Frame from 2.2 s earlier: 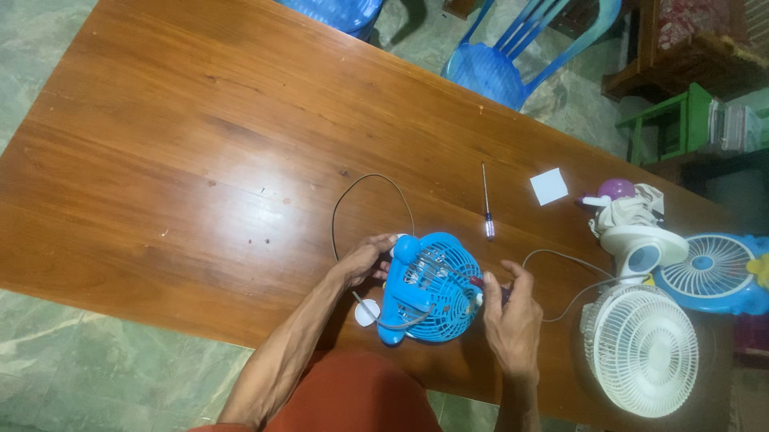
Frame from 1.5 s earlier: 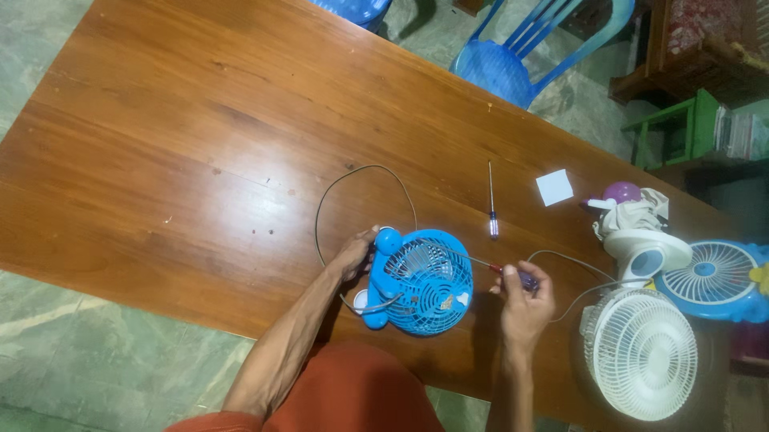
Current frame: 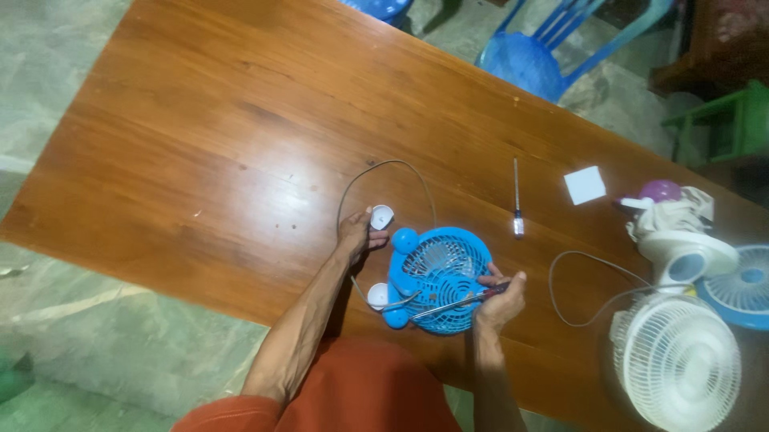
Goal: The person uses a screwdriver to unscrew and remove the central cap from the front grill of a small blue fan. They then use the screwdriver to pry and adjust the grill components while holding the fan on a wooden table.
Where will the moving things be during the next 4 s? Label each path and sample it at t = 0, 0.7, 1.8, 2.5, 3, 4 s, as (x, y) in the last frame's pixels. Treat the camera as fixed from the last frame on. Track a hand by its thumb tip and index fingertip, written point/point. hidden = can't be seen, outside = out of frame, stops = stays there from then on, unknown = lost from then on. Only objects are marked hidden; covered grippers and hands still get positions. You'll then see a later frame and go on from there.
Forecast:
small blue fan: (440, 281) (441, 278) (432, 266) (435, 267) (447, 258) (458, 261)
screwdriver with red and purple handle: (471, 299) (476, 292) (501, 280) (497, 268) (504, 224) (512, 244)
left hand: (368, 209)/(376, 215) (380, 208)/(373, 203) (436, 212)/(427, 216) (429, 214)/(422, 217) (421, 214)/(419, 223) (429, 231)/(426, 224)
right hand: (524, 275)/(494, 284) (534, 276)/(505, 280) (525, 307)/(509, 299) (519, 284)/(496, 275) (534, 242)/(516, 238) (532, 243)/(528, 243)

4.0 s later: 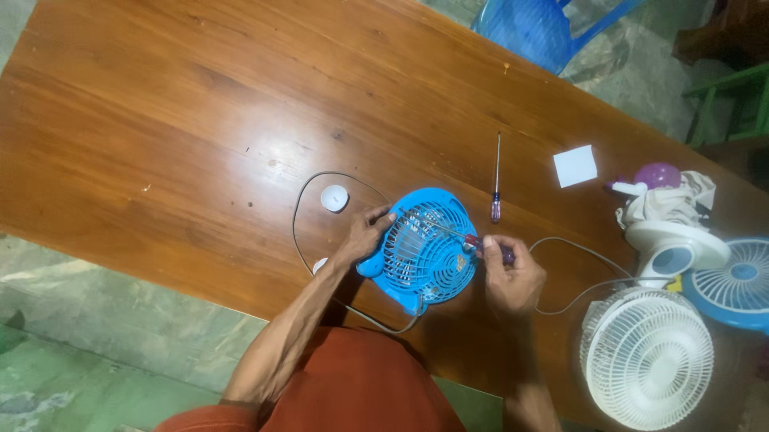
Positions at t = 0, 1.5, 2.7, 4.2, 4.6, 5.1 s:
small blue fan: (423, 248) (422, 247) (417, 246) (403, 249) stops
screwdriver with red and purple handle: (469, 239) (457, 225) (464, 231) (387, 226) (382, 207) (396, 207)
left hand: (392, 216)/(392, 207) (391, 214)/(391, 206) (381, 213)/(383, 206) (305, 200)/(312, 200) (246, 155)/(245, 154) (252, 151)/(246, 149)
right hand: (489, 239)/(487, 238) (466, 227)/(479, 208) (474, 240)/(482, 221) (404, 232)/(416, 216) (397, 212)/(410, 199) (411, 210)/(424, 199)

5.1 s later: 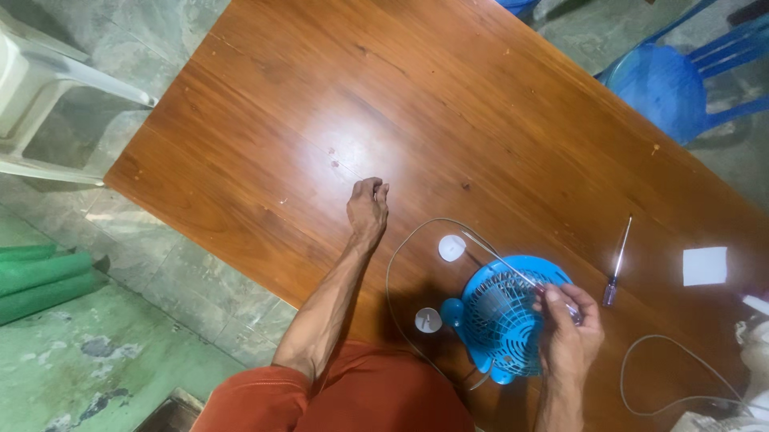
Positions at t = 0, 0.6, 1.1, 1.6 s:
screwdriver with red and purple handle: (532, 284) (633, 329) (607, 317) (597, 309)
left hand: (384, 185)/(378, 181) (480, 237)/(478, 227) (524, 259)/(521, 249) (515, 259)/(511, 249)
right hand: (551, 295)/(565, 285) (653, 337)/(661, 337) (621, 319)/(622, 320) (598, 312)/(613, 315)

